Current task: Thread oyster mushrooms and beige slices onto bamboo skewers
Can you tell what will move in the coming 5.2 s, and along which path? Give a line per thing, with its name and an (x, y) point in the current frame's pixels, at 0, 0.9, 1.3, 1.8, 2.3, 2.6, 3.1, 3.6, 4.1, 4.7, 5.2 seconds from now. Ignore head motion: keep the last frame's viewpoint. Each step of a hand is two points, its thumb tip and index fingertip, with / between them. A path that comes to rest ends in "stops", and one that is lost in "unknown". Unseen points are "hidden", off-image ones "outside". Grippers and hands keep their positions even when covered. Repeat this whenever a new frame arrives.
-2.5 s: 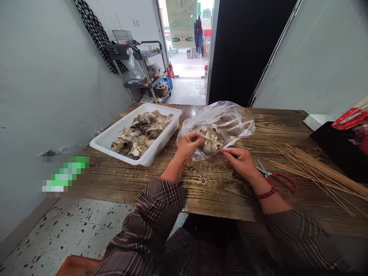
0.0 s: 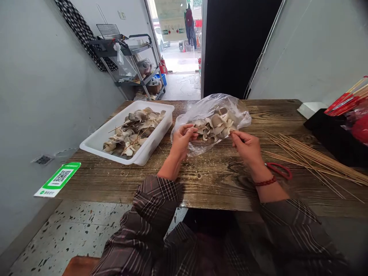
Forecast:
bamboo skewer with mushrooms: (221, 126) (219, 129) (212, 140) (211, 140) (211, 140) (210, 141) (210, 140) (210, 141) (208, 140) (222, 128) (221, 127)
pale oyster mushroom piece: (195, 130) (204, 126) (198, 132) (198, 131) (199, 131) (200, 133) (199, 133) (202, 136) (201, 138) hidden hidden
left hand: (197, 129)/(194, 127) (203, 125)/(200, 125) (196, 124)/(194, 129) (197, 128)/(194, 128) (200, 130)/(195, 129) (201, 131)/(197, 131) (199, 130)/(197, 130) (203, 134)/(201, 134) (204, 129)/(202, 133) (196, 125)/(198, 127) (199, 134)/(201, 131)
right hand: (231, 135)/(227, 135) (229, 135)/(223, 138) (220, 146)/(216, 149) (221, 146)/(217, 147) (221, 146)/(217, 148) (220, 147)/(217, 148) (221, 147)/(217, 149) (220, 146)/(217, 150) (218, 146)/(215, 149) (228, 138)/(225, 139) (230, 135)/(227, 136)

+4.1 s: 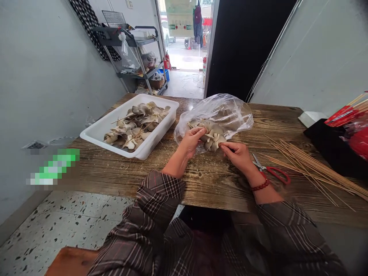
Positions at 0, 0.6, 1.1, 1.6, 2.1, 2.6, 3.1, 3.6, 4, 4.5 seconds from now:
bamboo skewer with mushrooms: (212, 140) (226, 129) (225, 128) (225, 126) (213, 137) (213, 139) (214, 140) (214, 137) (212, 137) (209, 137)
left hand: (209, 128)/(206, 132) (201, 124)/(203, 125) (203, 133)/(205, 130) (201, 128)/(204, 128) (199, 126)/(197, 126) (202, 128)/(198, 129) (203, 131)/(200, 129) (204, 129)/(203, 128) (206, 130)/(203, 130) (203, 127)/(199, 128)
right hand: (221, 147)/(217, 149) (231, 139)/(227, 140) (234, 136)/(230, 137) (233, 136)/(228, 137) (223, 145)/(219, 146) (223, 147)/(219, 148) (223, 147)/(219, 148) (224, 145)/(220, 147) (221, 147)/(217, 146) (221, 147)/(216, 146)

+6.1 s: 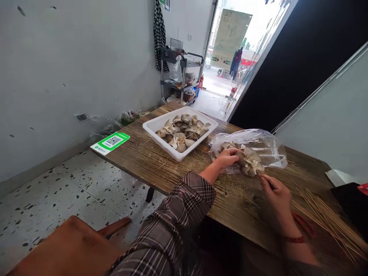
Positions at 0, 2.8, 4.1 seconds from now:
bamboo skewer with mushrooms: (249, 163) (183, 136) (183, 136)
left hand: (239, 159)/(244, 154) (239, 151)/(243, 151) (237, 147)/(238, 146)
right hand: (263, 179)/(258, 176) (217, 150)/(205, 147) (325, 209)/(321, 210)

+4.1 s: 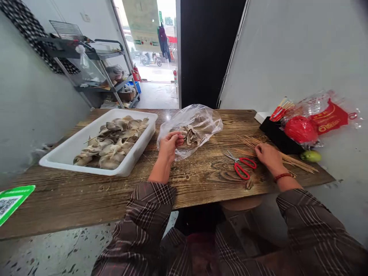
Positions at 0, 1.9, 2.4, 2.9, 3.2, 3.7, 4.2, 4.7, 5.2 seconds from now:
bamboo skewer: hidden (209, 132) (202, 131) (206, 132) (215, 131) (231, 121) (229, 121) (219, 123) (210, 132)
clear plastic bag of mushrooms: (191, 130) (188, 126) (191, 127) (196, 143) (201, 142) (201, 143) (200, 142) (200, 144) (194, 145)
left hand: (180, 135)/(181, 134) (180, 113)/(177, 114) (190, 110)/(187, 112) (203, 132)/(201, 129) (196, 149)/(192, 135) (191, 142)/(185, 140) (184, 134)/(179, 137) (192, 143)/(187, 145) (176, 138)/(177, 140)
right hand: (258, 148)/(257, 150) (209, 136)/(206, 131) (208, 136)/(201, 133) (209, 136)/(212, 143) (212, 131)/(218, 142) (225, 128)/(222, 139) (224, 125)/(222, 138) (218, 130)/(217, 138) (213, 138)/(211, 132)

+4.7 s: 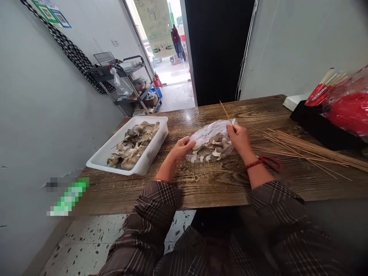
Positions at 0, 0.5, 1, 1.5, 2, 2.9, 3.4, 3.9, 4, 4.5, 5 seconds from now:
bamboo skewer: (229, 118) (220, 128) (223, 131) (224, 118) (201, 134) (207, 159) (193, 145) stops
clear plastic bag of mushrooms: (210, 142) (206, 143) (206, 142) (203, 139) stops
broad oyster mushroom: hidden hidden (218, 140) (216, 131) (190, 140) (177, 135) (178, 135) (175, 135) (175, 134) (176, 136) (178, 137)
left hand: (197, 143)/(194, 145) (185, 138)/(185, 140) (188, 138)/(191, 138) (183, 134)/(185, 133) (195, 143)/(192, 140) (183, 135)/(178, 136) (183, 136)/(178, 136) (181, 135)/(175, 135) (181, 135)/(175, 135) (182, 136)/(176, 136) (184, 137)/(179, 137)
right hand: (227, 126)/(228, 135) (224, 135)/(223, 129) (217, 143)/(219, 136) (219, 132)/(221, 123) (200, 136)/(197, 126) (197, 147)/(191, 143) (199, 148)/(192, 147) (198, 150)/(191, 145) (197, 151)/(190, 146) (199, 149)/(193, 144) (199, 149)/(193, 144)

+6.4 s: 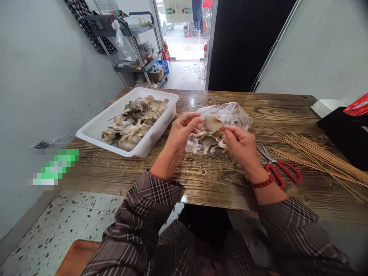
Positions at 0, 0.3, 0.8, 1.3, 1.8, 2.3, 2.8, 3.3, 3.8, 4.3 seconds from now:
bamboo skewer: (220, 125) (234, 117) (225, 123) (220, 124) (209, 135) (207, 135) (205, 140) stops
broad oyster mushroom: (212, 123) (226, 115) (217, 122) (213, 125) (202, 134) (201, 136) (198, 140) stops
fan-shaped oyster mushroom: hidden (201, 128) (198, 124) (193, 120) (189, 121) (187, 118) (189, 116) (191, 113) (192, 112) (196, 113)
left hand: (203, 120)/(202, 118) (203, 134)/(202, 126) (196, 122)/(197, 126) (193, 121)/(194, 120) (191, 119)/(190, 119) (195, 122)/(191, 120) (194, 119)/(190, 119) (195, 121)/(193, 118) stops
right hand: (225, 132)/(219, 129) (237, 124)/(230, 123) (228, 129)/(222, 128) (224, 131)/(218, 132) (214, 139)/(208, 141) (213, 140)/(207, 142) (209, 143)/(204, 147) stops

